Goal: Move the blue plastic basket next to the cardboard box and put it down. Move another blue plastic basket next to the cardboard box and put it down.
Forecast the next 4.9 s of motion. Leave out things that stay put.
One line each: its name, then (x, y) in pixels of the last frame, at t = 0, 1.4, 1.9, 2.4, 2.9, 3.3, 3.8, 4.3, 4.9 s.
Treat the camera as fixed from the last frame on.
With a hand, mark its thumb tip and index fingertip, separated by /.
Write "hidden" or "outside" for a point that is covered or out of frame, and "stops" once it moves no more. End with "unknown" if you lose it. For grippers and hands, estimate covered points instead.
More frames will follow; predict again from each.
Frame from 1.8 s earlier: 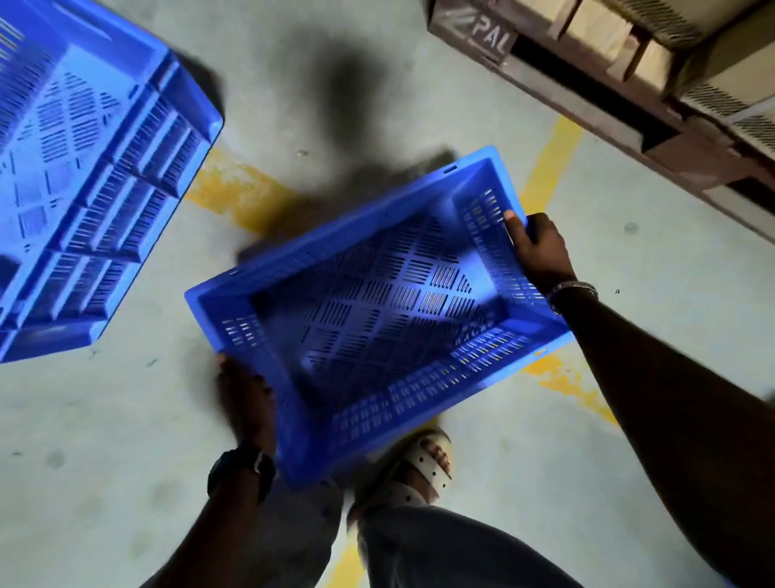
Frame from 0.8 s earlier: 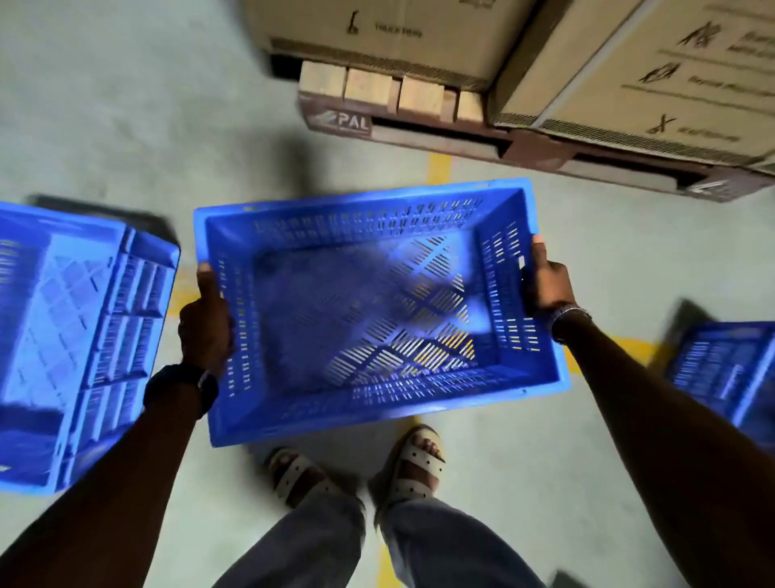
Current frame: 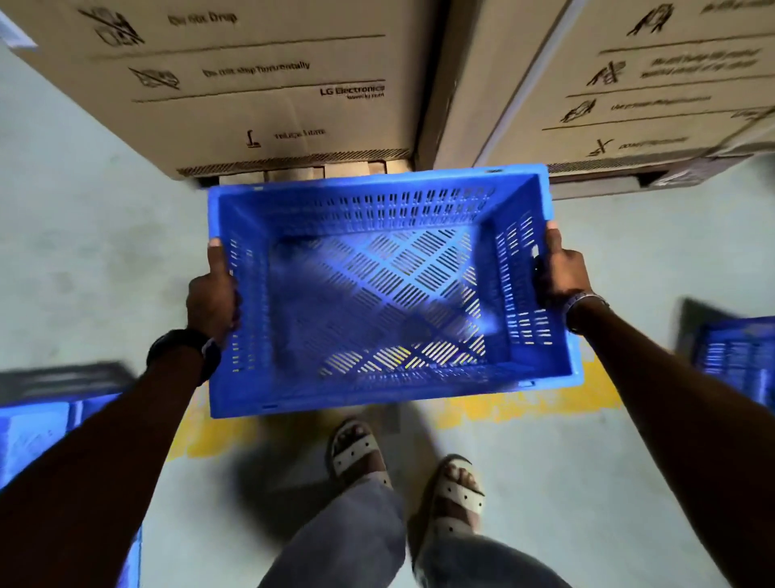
blue plastic basket with slotted base: (387, 291) (378, 261) stops
blue plastic basket with slotted base: (54, 455) (54, 455) (54, 455) (54, 455) (54, 455) (54, 455) (58, 519) outside outside
left hand: (216, 236)/(236, 287) (220, 236)/(206, 238) unknown
right hand: (547, 219)/(539, 267) (464, 198)/(483, 191) unknown

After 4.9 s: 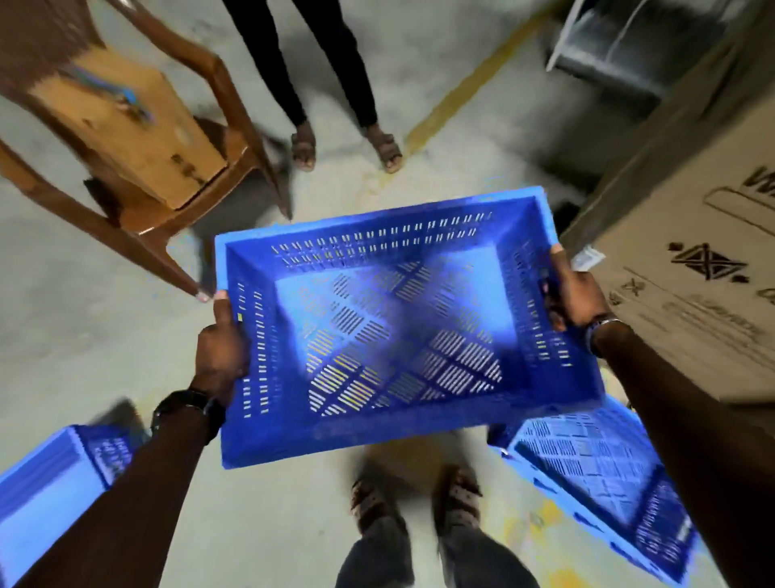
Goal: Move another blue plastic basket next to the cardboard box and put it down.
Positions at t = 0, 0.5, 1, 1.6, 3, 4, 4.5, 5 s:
blue plastic basket with slotted base: (400, 327) (621, 448) (685, 492) (672, 483) (674, 503) (691, 510) (706, 522) (706, 522)
left hand: (219, 291)/(239, 335) (508, 337)/(501, 378) (613, 381)/(596, 408) (601, 386)/(584, 408) (576, 396)/(565, 420) (573, 395)/(559, 420) (570, 403)/(554, 392) outside/(737, 266)
right hand: (550, 240)/(544, 288) outside outside outside outside/(756, 567) outside/(752, 560) (774, 538)/outside outside

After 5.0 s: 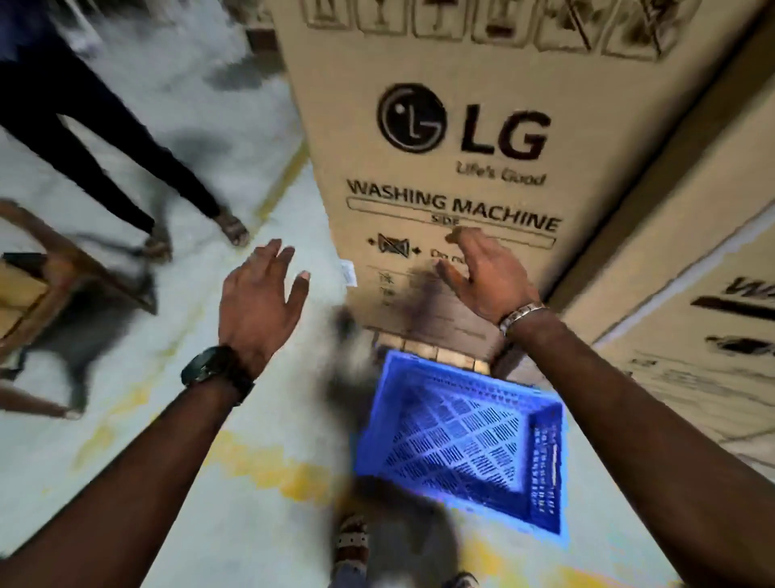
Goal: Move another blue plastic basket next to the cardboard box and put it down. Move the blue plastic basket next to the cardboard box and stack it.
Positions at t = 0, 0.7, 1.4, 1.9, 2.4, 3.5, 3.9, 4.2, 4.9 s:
blue plastic basket with solid base: hidden outside outside outside outside outside outside outside (37, 475)

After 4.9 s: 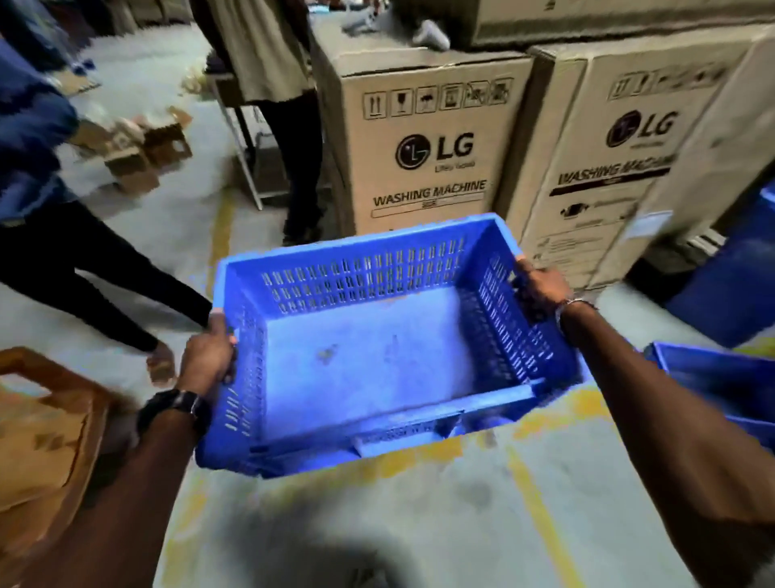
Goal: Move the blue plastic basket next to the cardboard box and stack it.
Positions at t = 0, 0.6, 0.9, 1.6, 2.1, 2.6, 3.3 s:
blue plastic basket with solid base: (378, 346) (504, 268) (510, 271) (509, 298) (498, 305) (499, 302) (492, 315)
left hand: (217, 301)/(234, 343) (403, 235)/(412, 262) (428, 250)/(437, 278) (441, 285)/(448, 306) (434, 296)/(441, 314) (436, 294)/(445, 313) (427, 304)/(435, 323)
right hand: (517, 254)/(516, 287) (610, 211)/(605, 234) (582, 220)/(584, 242) (566, 256)/(568, 270) (554, 267)/(555, 280) (554, 261)/(556, 275) (551, 275)/(553, 289)

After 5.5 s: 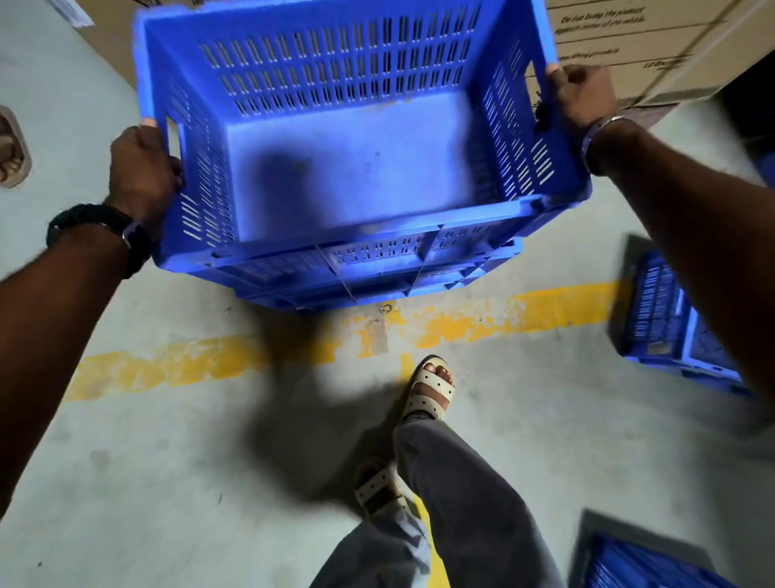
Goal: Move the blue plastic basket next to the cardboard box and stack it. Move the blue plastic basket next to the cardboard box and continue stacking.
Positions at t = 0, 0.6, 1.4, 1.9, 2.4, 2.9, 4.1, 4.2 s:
blue plastic basket with solid base: (357, 139) (356, 133) (355, 112) (351, 112) (394, 15) stops
left hand: (142, 115)/(165, 149) (148, 124)/(167, 163) (148, 117)/(168, 156) (148, 124)/(170, 157) outside unknown
right hand: (558, 60)/(549, 90) (552, 72)/(536, 94) (556, 77)/(548, 109) (553, 73)/(543, 101) outside unknown

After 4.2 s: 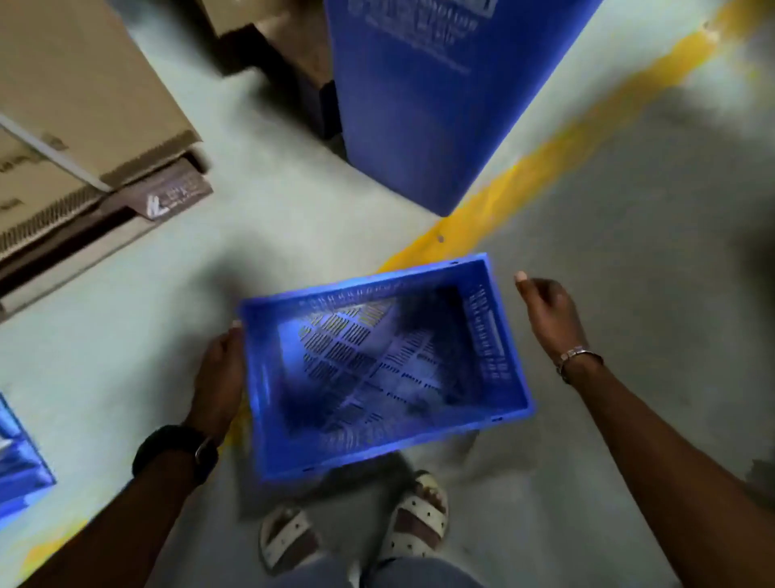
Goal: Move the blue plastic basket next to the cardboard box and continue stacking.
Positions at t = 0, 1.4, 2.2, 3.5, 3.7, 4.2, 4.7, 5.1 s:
blue plastic basket with stained slotted base: (381, 364) (356, 339) hidden hidden hidden hidden hidden hidden
left hand: (246, 331)/(259, 341) (148, 308)/(177, 359) unknown
right hand: (519, 278)/(517, 294) (521, 264)/(513, 311) unknown

